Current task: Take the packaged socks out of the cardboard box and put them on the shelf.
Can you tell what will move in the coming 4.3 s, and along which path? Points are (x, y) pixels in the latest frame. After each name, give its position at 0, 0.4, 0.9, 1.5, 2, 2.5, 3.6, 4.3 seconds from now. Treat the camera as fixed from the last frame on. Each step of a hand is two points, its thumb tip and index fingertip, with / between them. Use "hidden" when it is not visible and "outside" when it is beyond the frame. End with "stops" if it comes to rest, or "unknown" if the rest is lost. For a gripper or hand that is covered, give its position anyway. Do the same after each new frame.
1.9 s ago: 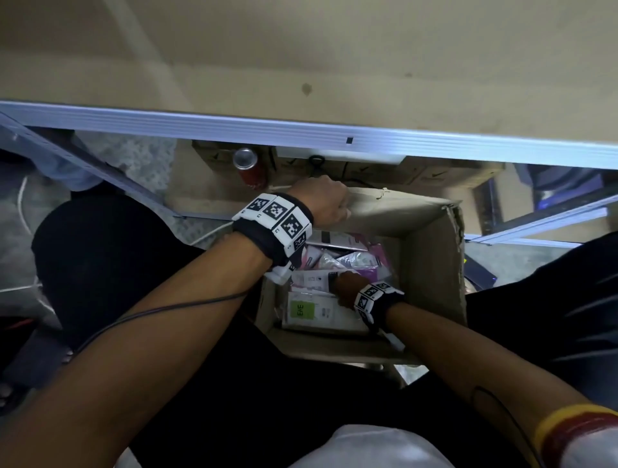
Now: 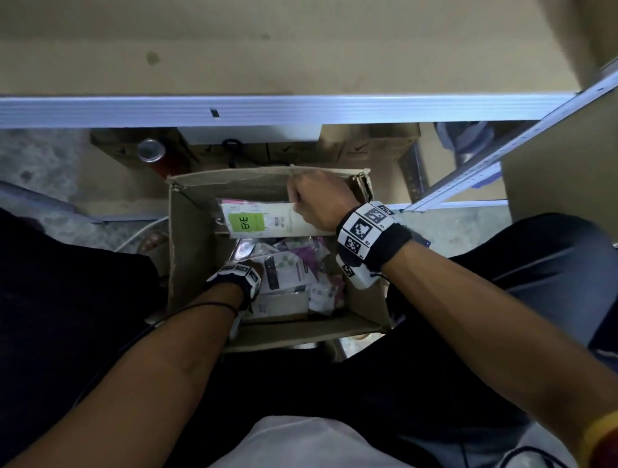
cream sock pack with green label: (272, 218) (273, 213) (279, 212) (280, 217) (303, 194) (356, 65) outside outside
white sock pack with green label: (280, 305) (289, 287) (282, 282) (280, 274) (231, 259) (53, 31) outside outside
left hand: (253, 285)/(254, 267) (261, 267)/(264, 265) (259, 266)/(261, 263) (268, 251)/(271, 252) (228, 209)/(229, 207) outside outside outside
right hand: (298, 200)/(297, 201) (295, 198)/(293, 198) (303, 198)/(301, 196) (304, 197)/(299, 198) (321, 163)/(317, 153) outside outside outside

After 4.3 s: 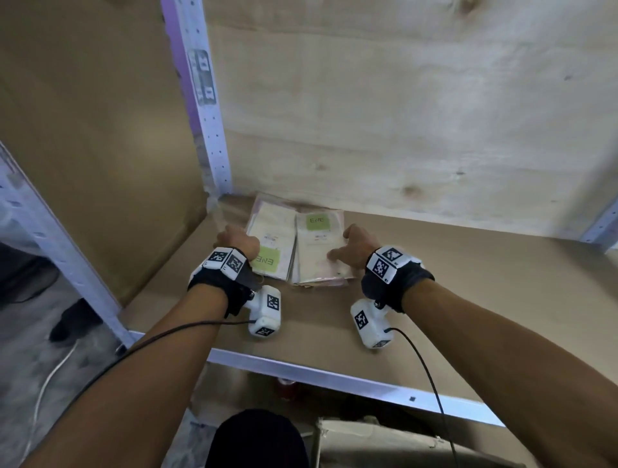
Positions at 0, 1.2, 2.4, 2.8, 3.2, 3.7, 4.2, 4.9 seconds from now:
cream sock pack with green label: (321, 246) (313, 276) stops
white sock pack with green label: (271, 236) (254, 262) stops
left hand: (249, 242)/(242, 239) (374, 375)/(379, 399) outside outside outside outside outside outside
right hand: (328, 253)/(344, 237) (463, 462)/(451, 460) outside unknown

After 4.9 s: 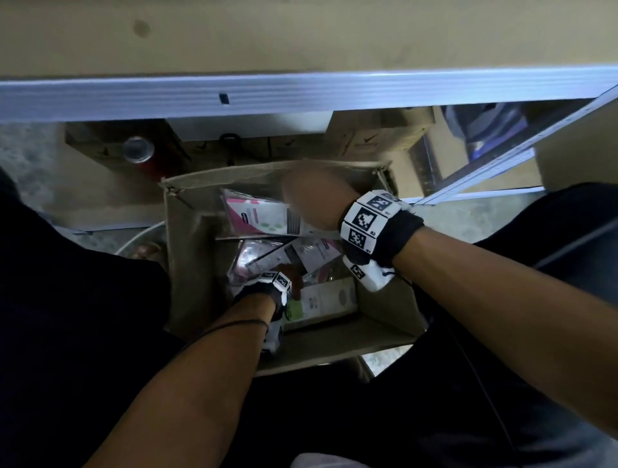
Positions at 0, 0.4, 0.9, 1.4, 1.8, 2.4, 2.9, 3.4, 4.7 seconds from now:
green-label sock pack with purple oval: (321, 301) (321, 301) (289, 309) (294, 310) (290, 303) (299, 332) hidden outside outside
pink and white sock pack with black stripe: (270, 216) (273, 217) (272, 222) (267, 239) (284, 247) (360, 242) outside outside outside
left hand: (300, 294)/(300, 277) (299, 302)/(296, 286) (253, 296)/(261, 264) (271, 291)/(267, 274) (261, 281)/(260, 265) (256, 252)/(261, 238) unknown
right hand: (294, 202)/(292, 205) (298, 203)/(295, 205) (297, 206)/(293, 210) (295, 216)/(286, 220) (306, 221)/(297, 218) (363, 178)/(356, 160) outside outside outside

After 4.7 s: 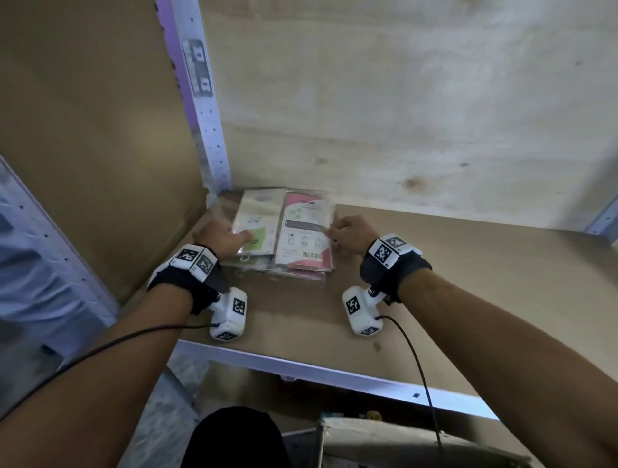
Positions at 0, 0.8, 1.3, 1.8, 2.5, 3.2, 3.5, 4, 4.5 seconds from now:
green-label sock pack with purple oval: (259, 222) (269, 265) stops
pink and white sock pack with black stripe: (305, 230) (337, 286) stops
left hand: (254, 234)/(236, 246) (421, 369)/(415, 382) outside outside outside outside outside outside outside
right hand: (324, 231)/(330, 235) (507, 439)/(503, 442) outside outside outside outside outside outside outside

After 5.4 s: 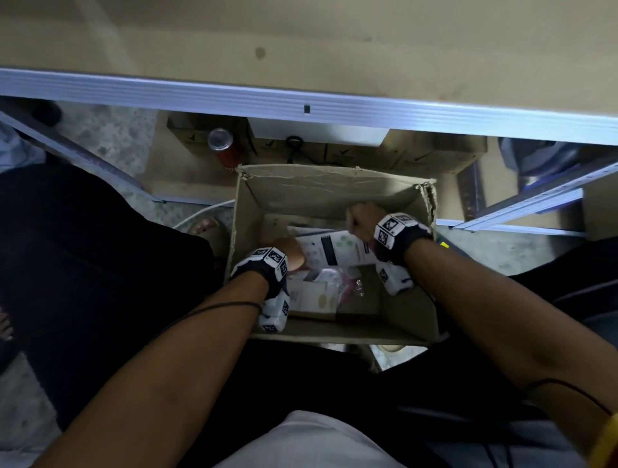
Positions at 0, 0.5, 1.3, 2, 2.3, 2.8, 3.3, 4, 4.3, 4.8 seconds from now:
green-label sock pack with tan oval: (314, 297) (314, 297) (327, 286) (322, 285) (330, 294) (336, 288) (355, 288) outside outside outside
bunch of pink and white sock packs: (333, 248) (334, 221) (341, 217) (346, 219) (346, 223) (359, 254) (476, 284) outside outside outside
left hand: (298, 257)/(293, 262) (306, 280)/(305, 265) (311, 262)/(313, 256) (304, 252)/(308, 251) (305, 270)/(311, 266) (311, 248)/(315, 250) (334, 200)/(332, 192) outside outside outside
right hand: (353, 225)/(355, 231) (371, 209)/(367, 209) (371, 210)/(368, 212) (377, 210)/(372, 210) (378, 211)/(371, 209) (380, 216)/(373, 221) (474, 198)/(464, 193) outside outside outside

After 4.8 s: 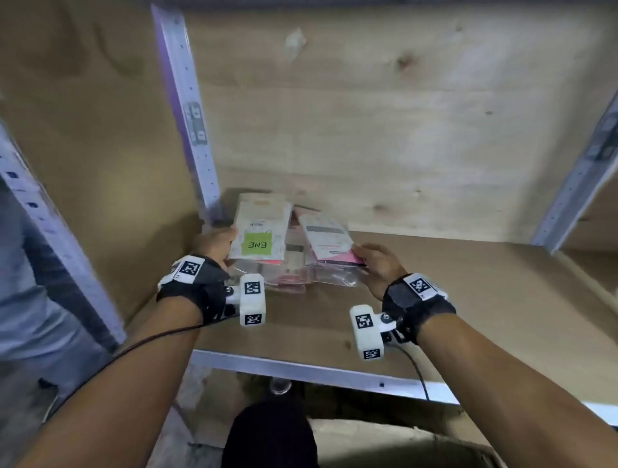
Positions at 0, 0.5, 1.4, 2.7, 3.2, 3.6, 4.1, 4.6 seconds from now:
green-label sock pack with tan oval: (261, 228) (241, 242) (253, 276) hidden hidden hidden hidden hidden
bunch of pink and white sock packs: (329, 238) (283, 237) (304, 272) hidden hidden hidden hidden hidden
left hand: (239, 232)/(239, 237) (219, 246)/(217, 253) (331, 308)/(330, 315) outside outside outside outside outside
right hand: (351, 250)/(355, 249) (302, 247)/(309, 244) (389, 393)/(390, 400) unknown

